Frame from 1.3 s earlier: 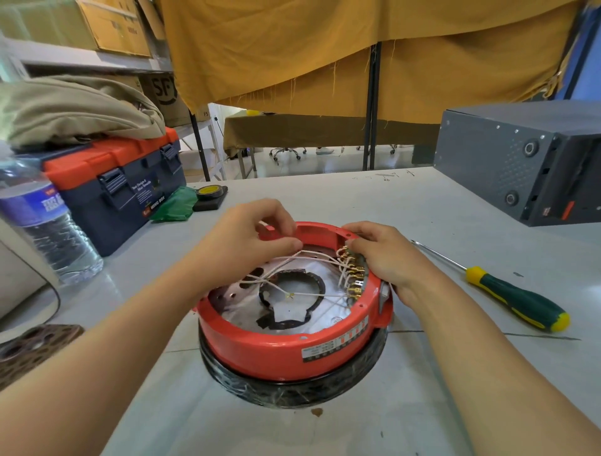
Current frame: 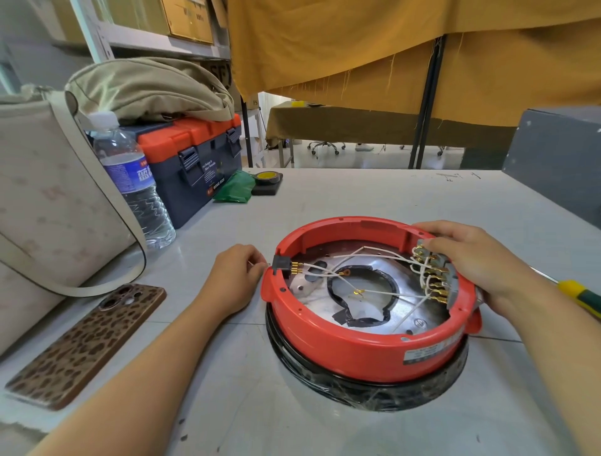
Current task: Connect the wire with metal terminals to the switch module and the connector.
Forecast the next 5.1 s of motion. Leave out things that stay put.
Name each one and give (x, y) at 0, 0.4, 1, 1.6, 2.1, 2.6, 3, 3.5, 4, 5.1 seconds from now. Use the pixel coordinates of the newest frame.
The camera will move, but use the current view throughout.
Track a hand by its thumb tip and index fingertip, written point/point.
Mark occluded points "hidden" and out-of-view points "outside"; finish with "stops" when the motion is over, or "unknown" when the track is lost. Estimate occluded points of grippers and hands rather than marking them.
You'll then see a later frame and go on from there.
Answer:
round red and black cooker base: (366, 310) (367, 310) (366, 309) (364, 309) (369, 311) (369, 311) (370, 311) (363, 311) (352, 310) (348, 309)
short white wire with metal terminals: hidden (261, 246) (260, 231) (347, 221) (384, 235) (391, 234) (412, 235) (445, 233) hidden hidden
left hand: (262, 259)/(264, 264) (260, 248)/(266, 240) (260, 236)/(258, 216) (336, 230)/(335, 230) (375, 241)/(374, 239) (382, 236)/(382, 236) (411, 237)/(413, 234) (413, 241)/(409, 242) (418, 258)/(418, 259) (420, 270)/(422, 272)
right hand: (421, 242)/(404, 233) (422, 243)/(405, 233) (421, 243)/(406, 232) (419, 232)/(410, 219) (410, 230)/(402, 224) (407, 226)/(407, 228) (412, 230)/(415, 238) (423, 232)/(416, 218) (419, 242)/(407, 229) (417, 238)/(401, 223)

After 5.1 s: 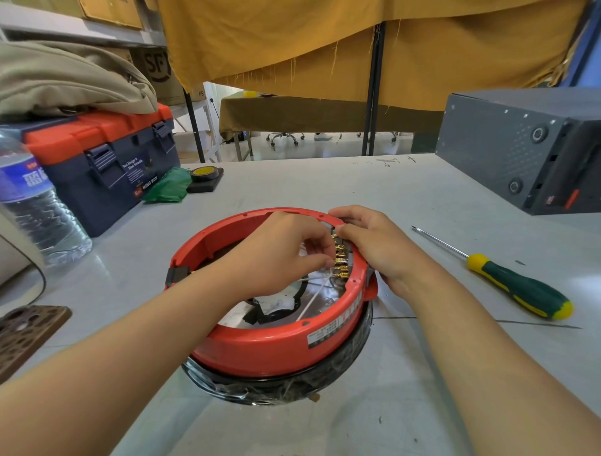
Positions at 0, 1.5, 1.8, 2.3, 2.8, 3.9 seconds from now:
round red and black cooker base: (274, 305) (274, 301) (276, 299) (278, 263) (302, 183) (316, 251)
left hand: (335, 259)/(335, 261) (330, 244)/(333, 244) (264, 235)/(259, 208) (225, 211)/(227, 203) (220, 159)/(201, 141) (234, 222)/(246, 230)
right hand: (338, 226)/(323, 212) (335, 224)/(333, 211) (334, 220)/(354, 257) (329, 179)/(322, 201) (296, 138)/(318, 56) (388, 190)/(402, 197)

